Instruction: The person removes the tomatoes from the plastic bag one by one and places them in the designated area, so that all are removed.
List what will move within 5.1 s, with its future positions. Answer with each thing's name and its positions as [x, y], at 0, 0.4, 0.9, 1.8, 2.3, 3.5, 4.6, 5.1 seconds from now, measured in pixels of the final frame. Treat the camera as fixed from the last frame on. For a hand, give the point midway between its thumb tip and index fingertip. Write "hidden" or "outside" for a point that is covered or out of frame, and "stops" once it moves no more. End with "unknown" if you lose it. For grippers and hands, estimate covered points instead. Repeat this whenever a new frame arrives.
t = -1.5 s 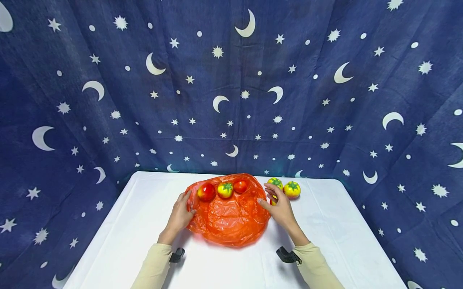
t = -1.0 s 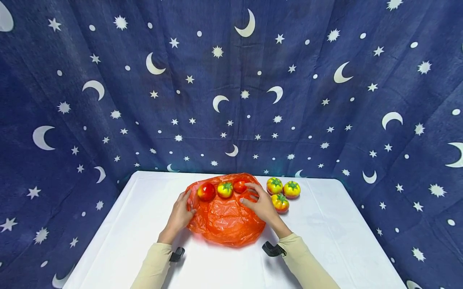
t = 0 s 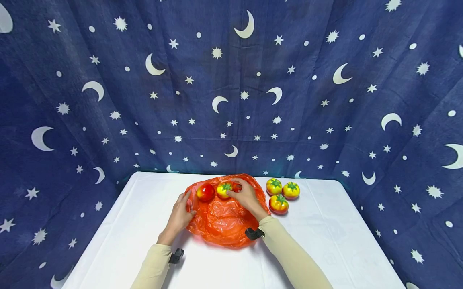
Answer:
yellow-red tomato with green stem: [224, 190] [224, 190] [224, 191] [223, 191] [222, 195] [221, 194] [241, 197] [250, 197]
right hand: [230, 187] [227, 187] [224, 189] [222, 192] [222, 194] [221, 193] [241, 196] [251, 197]

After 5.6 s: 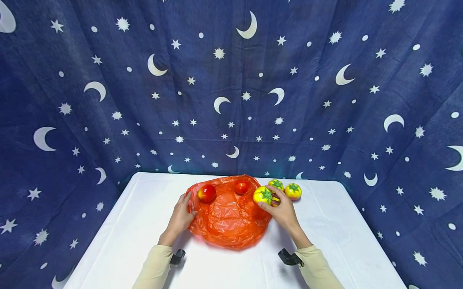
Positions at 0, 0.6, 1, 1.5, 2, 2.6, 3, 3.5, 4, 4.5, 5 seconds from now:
yellow-red tomato with green stem: [263, 197] [277, 195] [285, 195] [294, 196] [299, 197] [303, 201] [302, 204] [301, 207] stops
right hand: [264, 196] [280, 193] [289, 193] [297, 194] [303, 194] [307, 199] [306, 203] [304, 204] [303, 205] [304, 204] [306, 195]

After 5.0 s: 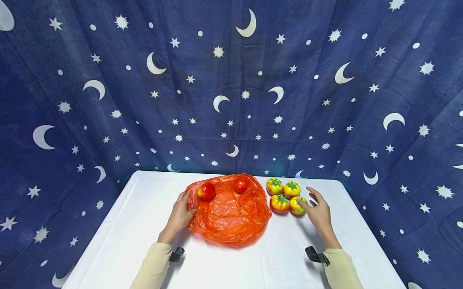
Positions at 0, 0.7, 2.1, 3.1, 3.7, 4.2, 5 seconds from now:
right hand: [305, 194] [286, 191] [235, 193] [215, 189] [210, 189] stops

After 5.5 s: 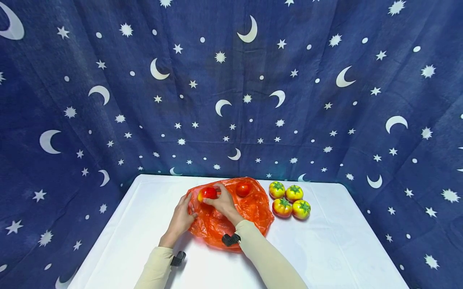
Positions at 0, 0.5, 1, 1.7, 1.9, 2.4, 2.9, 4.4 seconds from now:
yellow-red tomato with green stem: [207, 196] [206, 195] [211, 195] [220, 196] [224, 198] [235, 200] [243, 203] [273, 211]
right hand: [209, 194] [208, 193] [212, 194] [222, 196] [225, 197] [236, 199] [245, 203] [273, 209]

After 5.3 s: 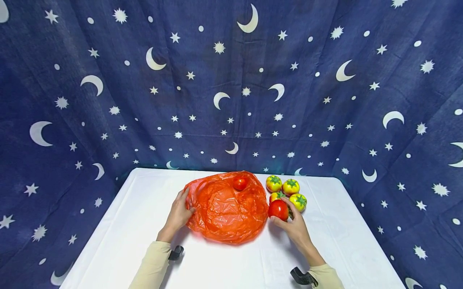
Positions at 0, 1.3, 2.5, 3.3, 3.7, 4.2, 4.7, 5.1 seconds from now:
yellow-red tomato with green stem: [279, 211] [283, 222] stops
right hand: [278, 208] [285, 215] [284, 219] [284, 205] [270, 199] [253, 193] [243, 189] [238, 185]

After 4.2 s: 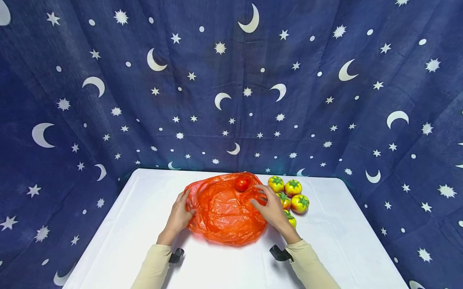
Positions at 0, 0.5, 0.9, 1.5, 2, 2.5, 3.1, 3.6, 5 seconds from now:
right hand: [255, 194] [245, 190] [240, 186] [238, 184] [239, 183] [240, 184] [240, 186] [238, 186] [236, 190]

